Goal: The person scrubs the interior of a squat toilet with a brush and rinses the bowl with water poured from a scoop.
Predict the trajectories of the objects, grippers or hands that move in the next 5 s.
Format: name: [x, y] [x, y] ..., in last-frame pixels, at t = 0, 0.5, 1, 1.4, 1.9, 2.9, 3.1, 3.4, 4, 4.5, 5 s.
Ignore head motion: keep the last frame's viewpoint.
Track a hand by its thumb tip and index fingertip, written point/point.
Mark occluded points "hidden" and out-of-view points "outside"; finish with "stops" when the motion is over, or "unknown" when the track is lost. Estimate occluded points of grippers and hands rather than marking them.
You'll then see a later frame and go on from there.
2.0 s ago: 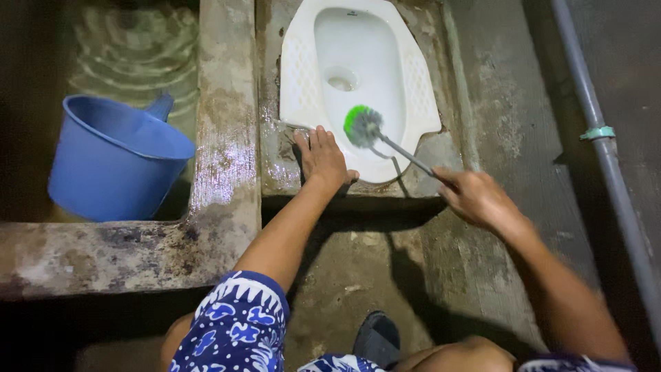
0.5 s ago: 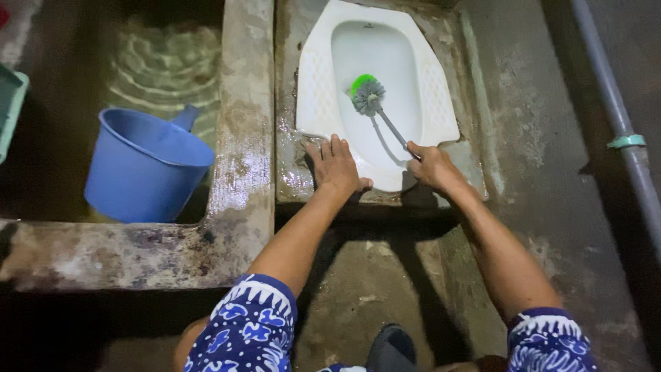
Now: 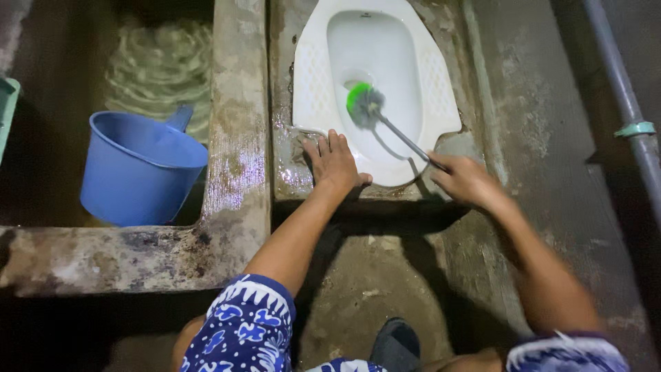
grey toilet brush with green-tipped bristles: [386, 122] [398, 150] [383, 130] [380, 114] [390, 136] [388, 141] [413, 161] [378, 120] [385, 116] [393, 143] [400, 154]
right hand: [439, 177]/[434, 160] [460, 213]/[451, 183] [433, 189]/[430, 171] [410, 167]/[410, 146] [441, 193]/[438, 177] [440, 201]/[430, 171] [484, 221]/[473, 193] [415, 180]/[412, 151] [411, 168]/[407, 141] [444, 198]/[435, 167] [468, 216]/[455, 185]

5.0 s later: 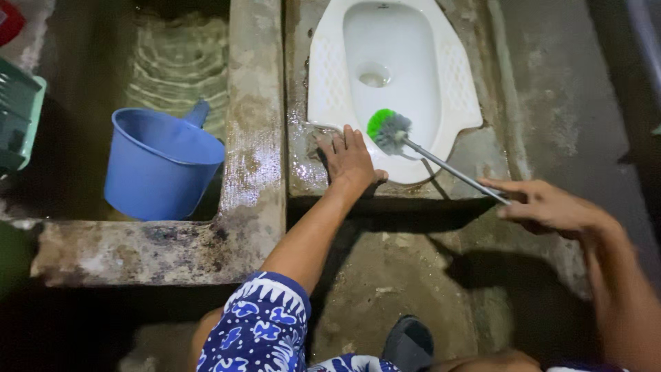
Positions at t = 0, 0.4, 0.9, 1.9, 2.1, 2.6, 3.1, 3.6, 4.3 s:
grey toilet brush with green-tipped bristles: [418, 149] [386, 110] [383, 107] [384, 60] [406, 68] [393, 63] [376, 65] [373, 78] [375, 91]
left hand: [386, 177]/[353, 131] [381, 179]/[348, 131] [376, 179]/[342, 131] [372, 182]/[335, 133] stops
right hand: [491, 212]/[478, 180] [414, 170]/[410, 138] [422, 176]/[413, 145] [384, 109]/[389, 85] [394, 115]/[400, 96] [376, 108]/[384, 90] [375, 111]/[380, 91] [373, 119]/[375, 98] [375, 119]/[373, 105]

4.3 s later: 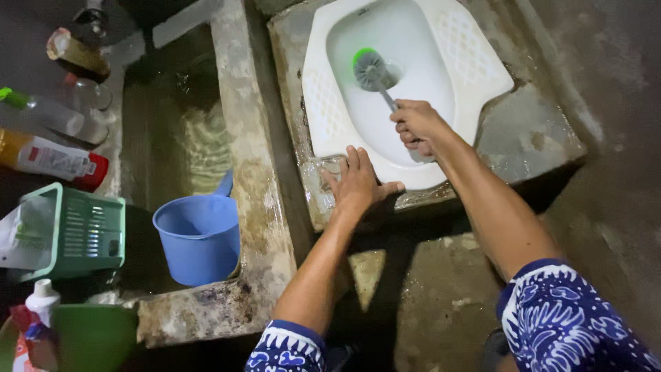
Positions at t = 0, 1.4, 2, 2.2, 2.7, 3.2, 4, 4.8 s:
grey toilet brush with green-tipped bristles: [385, 94] [407, 105] [413, 132] [377, 98] [412, 129] [427, 131] [472, 133] [453, 116]
left hand: [405, 188]/[358, 149] [421, 185]/[374, 145] [423, 181]/[378, 142] [422, 182]/[377, 141] [429, 179]/[382, 139] [429, 173]/[381, 136] stops
right hand: [393, 122]/[392, 107] [454, 150]/[450, 125] [489, 191]/[480, 156] [414, 139]/[410, 113] [498, 187]/[467, 150] [515, 195]/[485, 150] [621, 190]/[591, 145] [558, 154]/[541, 117]

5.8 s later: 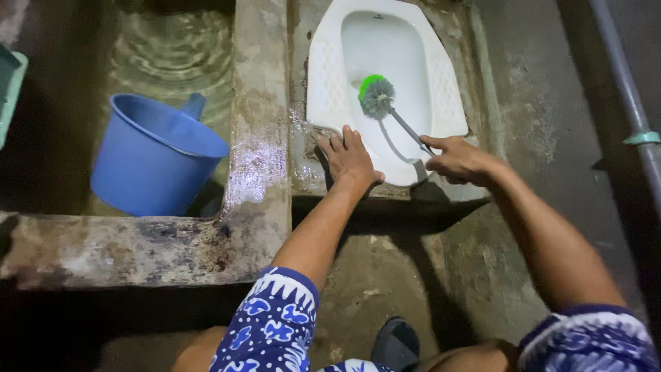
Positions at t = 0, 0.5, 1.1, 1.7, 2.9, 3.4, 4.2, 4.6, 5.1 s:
grey toilet brush with green-tipped bristles: [398, 117] [401, 122] [408, 135] [424, 150] [411, 131] [398, 122] [400, 126] [419, 155] [376, 134]
left hand: [382, 179]/[352, 131] [381, 179]/[353, 131] [381, 179]/[350, 130] [381, 179]/[352, 132] [383, 179]/[352, 130] [380, 180]/[350, 130] [380, 180]/[351, 130] [380, 179]/[350, 131] [366, 150]/[366, 171]
right hand: [431, 168]/[423, 139] [426, 172]/[423, 146] [452, 184]/[449, 159] [484, 196]/[468, 166] [459, 185]/[449, 157] [423, 172]/[420, 144] [423, 180]/[420, 148] [466, 200]/[458, 178] [377, 170]/[365, 147]

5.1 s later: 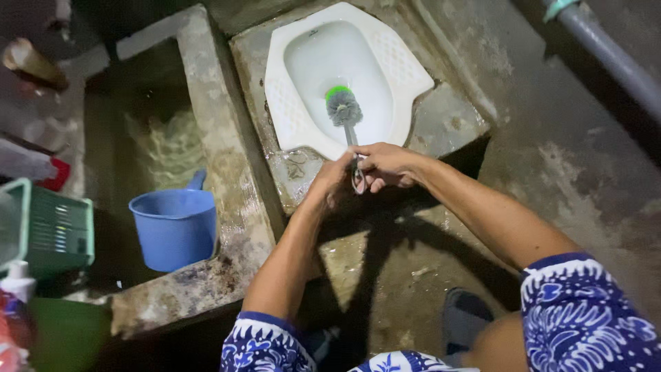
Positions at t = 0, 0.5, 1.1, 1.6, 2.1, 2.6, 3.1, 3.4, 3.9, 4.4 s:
grey toilet brush with green-tipped bristles: [350, 134] [324, 142] [335, 119] [339, 108] [338, 119] [343, 139] [342, 125] [347, 119] [341, 135] [349, 121]
left hand: [350, 152]/[360, 168] [295, 188]/[294, 175] [310, 168]/[313, 154] [330, 154]/[323, 143] [317, 158]/[316, 173] [306, 198]/[306, 181] [309, 184]/[303, 168] [316, 177]/[311, 160] [293, 189]/[296, 174] [309, 182]/[309, 170]
right hand: [362, 165]/[350, 149] [413, 116]/[416, 98] [413, 121]/[417, 113] [408, 123]/[411, 118] stops

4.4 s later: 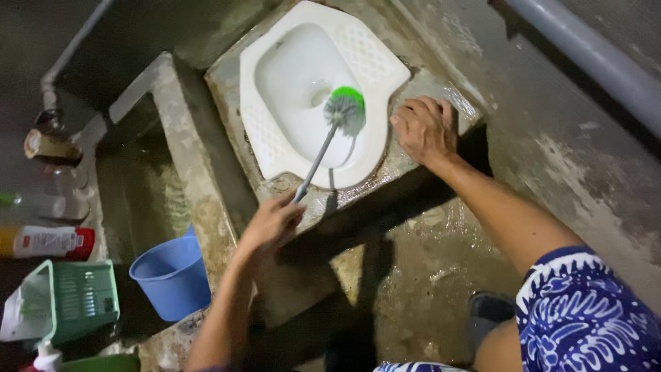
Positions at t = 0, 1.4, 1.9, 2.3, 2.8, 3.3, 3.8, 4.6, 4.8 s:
grey toilet brush with green-tipped bristles: [330, 134] [328, 135] [324, 105] [325, 125] [320, 157] [325, 145] [330, 136] [319, 150] [320, 127]
left hand: [299, 209]/[302, 193] [299, 209]/[305, 188] [320, 167]/[324, 149] [301, 195]/[306, 175] [266, 233]/[277, 208] [280, 222]/[289, 199] [295, 212]/[296, 186] [287, 212]/[293, 193] [299, 188]/[300, 165]

